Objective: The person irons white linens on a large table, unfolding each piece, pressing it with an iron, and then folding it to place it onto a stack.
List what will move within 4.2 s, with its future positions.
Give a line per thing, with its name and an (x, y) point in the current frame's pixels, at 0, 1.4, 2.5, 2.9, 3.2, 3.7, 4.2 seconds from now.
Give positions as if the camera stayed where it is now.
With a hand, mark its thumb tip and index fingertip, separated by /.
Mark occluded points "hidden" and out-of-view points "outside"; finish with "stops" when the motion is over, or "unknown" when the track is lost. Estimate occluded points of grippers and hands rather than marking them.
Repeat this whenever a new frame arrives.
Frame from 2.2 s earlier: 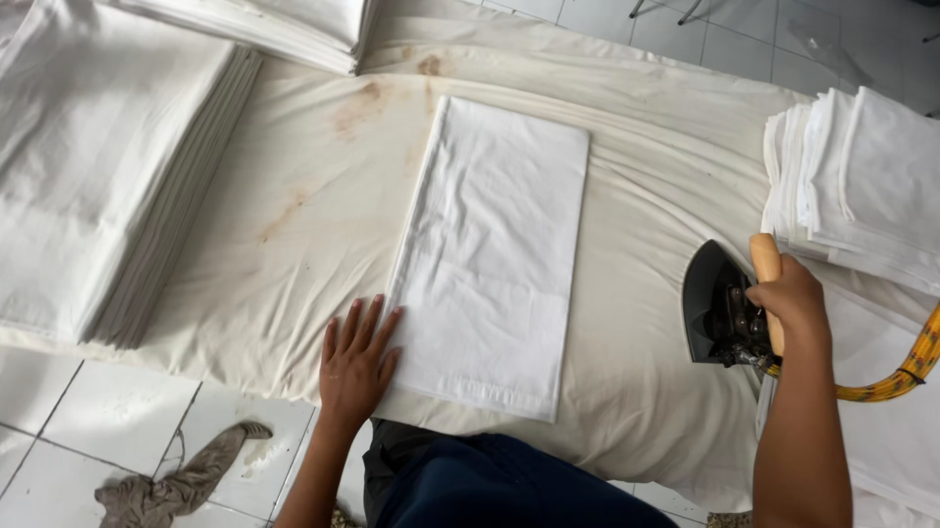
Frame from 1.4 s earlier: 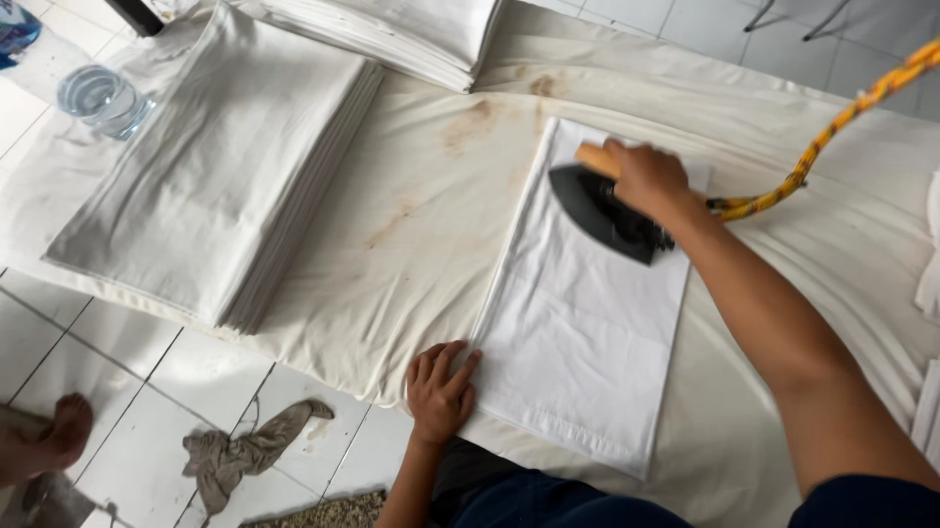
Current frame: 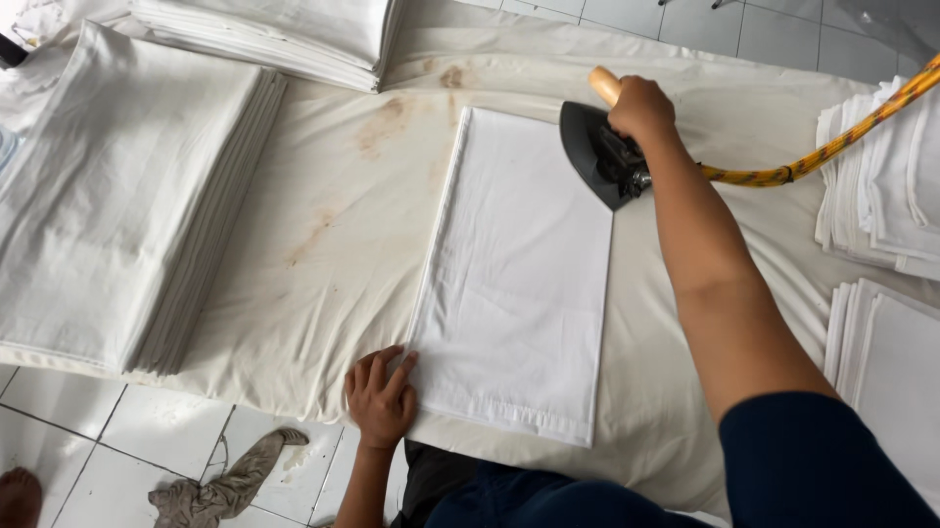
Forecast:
black iron with wooden handle: (605, 147) (436, 325) (688, 367) (718, 360) (718, 360) hidden hidden
plain white folded linen: (517, 274) (517, 274) (512, 285) (517, 287) (503, 278) (467, 296) (83, 169)
left hand: (400, 383)/(414, 356) (386, 383)/(388, 378) (536, 425)/(541, 422) (563, 403)/(557, 390) (502, 421)/(488, 387) (259, 468)/(284, 387) outside
right hand: (625, 124)/(619, 98) (452, 296)/(439, 258) (717, 343)/(727, 324) (620, 315)/(623, 303) (610, 226)/(604, 224) (631, 242)/(622, 205) outside

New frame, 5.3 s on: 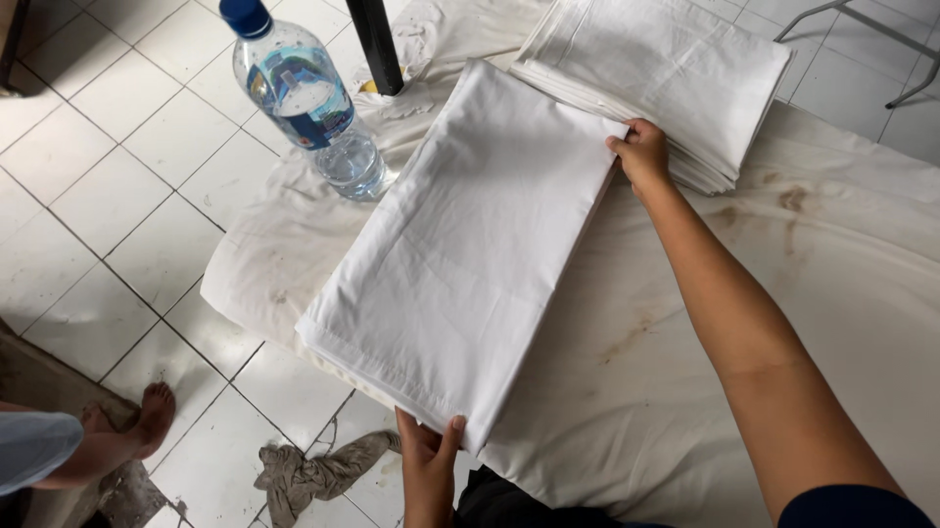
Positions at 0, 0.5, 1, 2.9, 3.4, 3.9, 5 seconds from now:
plain white folded linen: (467, 252) (473, 249) (470, 251) (437, 229) stops
left hand: (458, 416)/(419, 382) (464, 415)/(423, 379) (371, 376)/(360, 345) unknown
right hand: (608, 139)/(614, 128) (619, 151)/(633, 129) (495, 303)/(494, 260) outside outside outside outside

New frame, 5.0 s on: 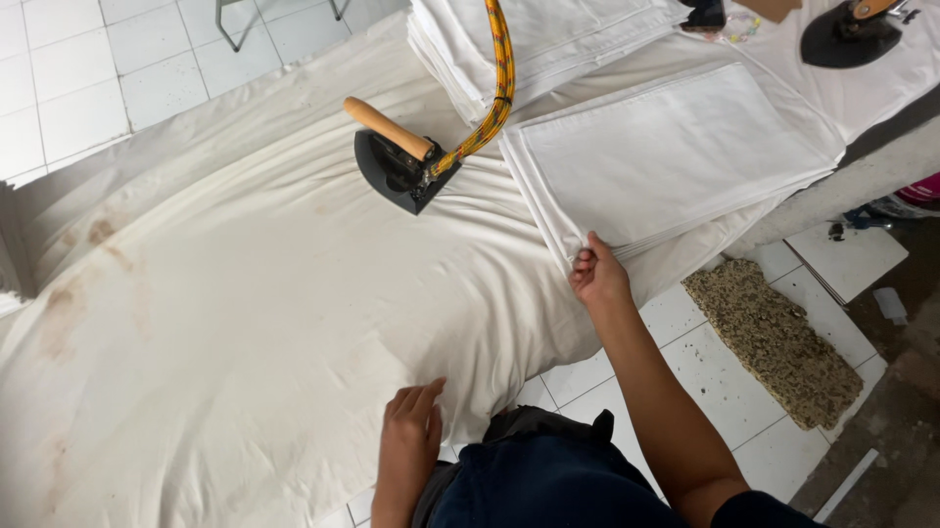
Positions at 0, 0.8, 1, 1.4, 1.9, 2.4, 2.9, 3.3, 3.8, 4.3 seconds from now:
white linen with faint stripes: (673, 158) (571, 278) (487, 316) (389, 300) (224, 298) (148, 294) (208, 343) (169, 356) (166, 358) (240, 344)
left hand: (434, 409)/(444, 380) (433, 297)/(423, 268) (327, 326)/(337, 299) outside outside outside (90, 514)/(102, 505) outside/(65, 490) (142, 498)/(101, 472) outside/(66, 517)
right hand: (587, 231)/(592, 249) (548, 400)/(549, 393) (493, 442)/(483, 400) (393, 422)/(355, 391) (36, 250)/(41, 273) (217, 356)/(209, 347) (276, 428)/(295, 424) outside/(78, 517) (124, 454)/(121, 438) (434, 359)/(444, 343)

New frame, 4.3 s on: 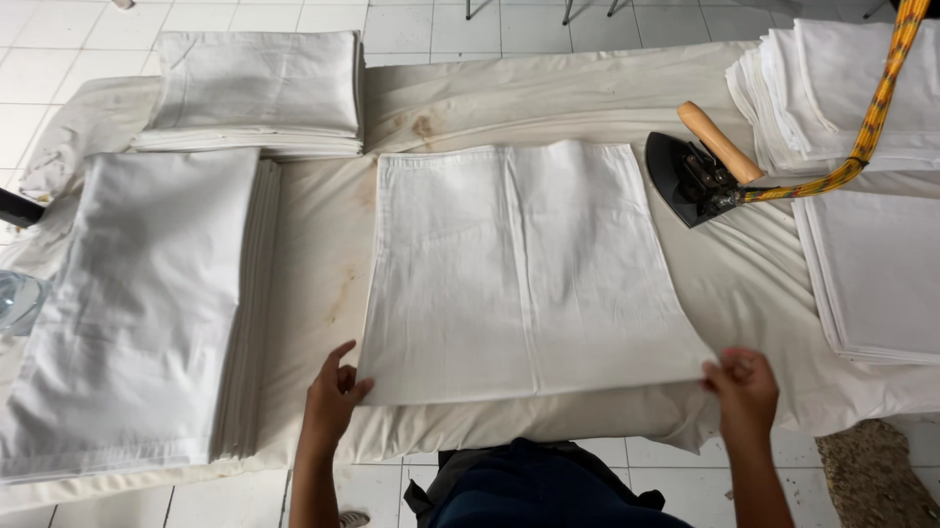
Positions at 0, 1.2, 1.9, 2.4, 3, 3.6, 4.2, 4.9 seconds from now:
black iron with wooden handle: (698, 170) (698, 170) (698, 170) (698, 170) (687, 171) (691, 206) (551, 368) (624, 227)
left hand: (367, 383)/(352, 345) (381, 177)/(374, 167) (484, 214)/(479, 182) (393, 308)/(370, 282) (375, 389)/(357, 366) (368, 375)/(362, 380) (376, 369)/(366, 389) (368, 370)/(369, 392)
right hand: (706, 364)/(725, 355) (638, 157)/(646, 153) (557, 203)/(567, 171) (647, 296)/(664, 263) (703, 151)/(709, 138) (721, 215)/(707, 189) (575, 355)/(532, 332) (636, 212)/(637, 193)

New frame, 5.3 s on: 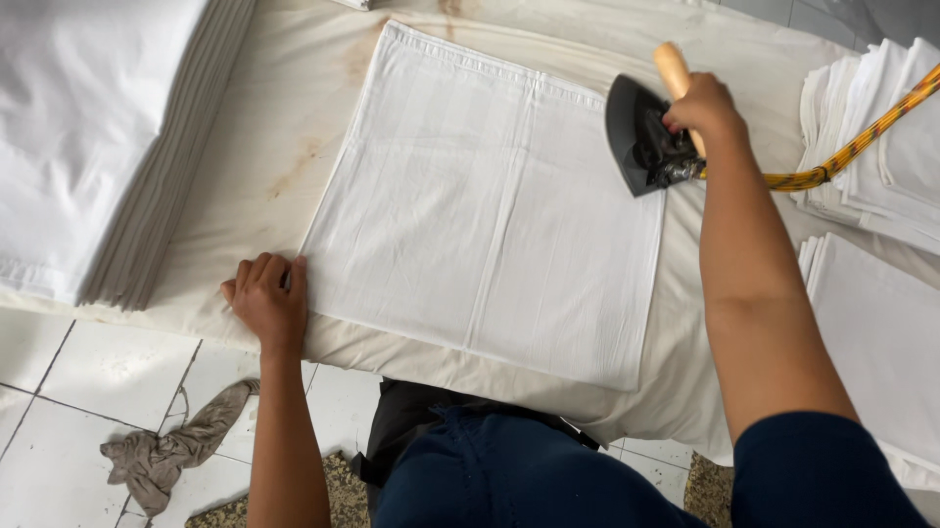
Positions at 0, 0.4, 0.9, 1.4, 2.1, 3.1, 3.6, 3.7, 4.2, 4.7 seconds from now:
black iron with wooden handle: (652, 129) (568, 297) (534, 118) (526, 141) (420, 83) (506, 269) (322, 256) (348, 269) (611, 325) (420, 203)
left hand: (293, 259)/(290, 282) (296, 258)/(289, 279) (294, 261)/(288, 279) (288, 258)/(286, 282) (281, 254)/(282, 273) (289, 261)/(275, 288) (242, 265)/(236, 272) (269, 262)/(252, 262) (273, 267)/(266, 252) (273, 255)/(304, 239)
right hand: (670, 124)/(682, 96) (594, 293)/(579, 252) (554, 90)/(550, 61) (540, 119)/(535, 90) (422, 47)/(421, 31) (509, 255)/(520, 236) (302, 260)/(296, 231) (332, 270)/(328, 241) (631, 318)/(646, 301) (428, 178)/(373, 133)

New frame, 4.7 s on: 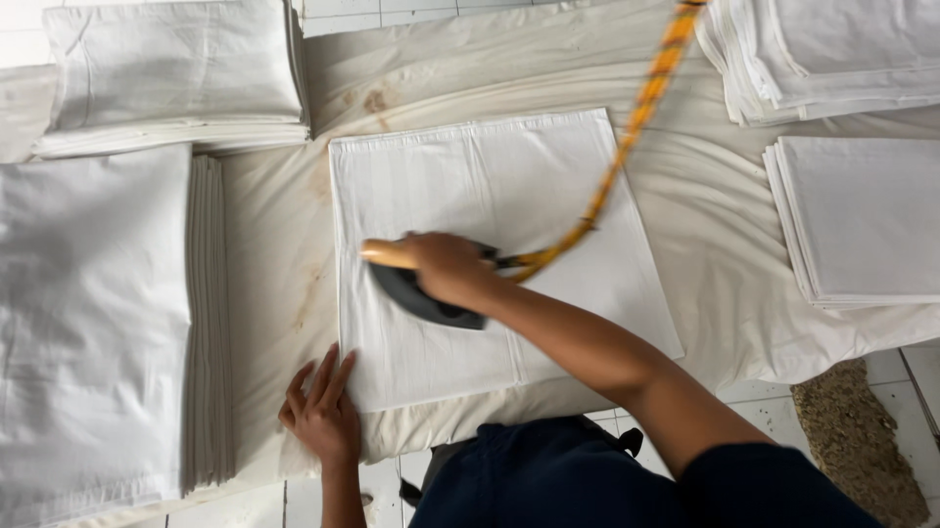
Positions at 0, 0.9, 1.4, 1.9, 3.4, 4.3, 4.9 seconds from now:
black iron with wooden handle: (429, 279) (687, 191) (700, 160) stops
white linen with faint stripes: (492, 252) (492, 252) (492, 252) (492, 252) (492, 252) (482, 207) (488, 241)
left hand: (330, 377)/(349, 352) (363, 398)/(347, 363) (506, 385)/(517, 334) (371, 393)/(397, 345) (315, 299)/(310, 277) (315, 244)/(308, 240) (344, 347)/(331, 346)
right hand: (428, 259)/(369, 244) (713, 172)/(716, 158) (613, 228)/(626, 168) (670, 351)/(636, 314) (652, 223)/(660, 214) (659, 192)/(666, 182) (652, 287)/(664, 282)

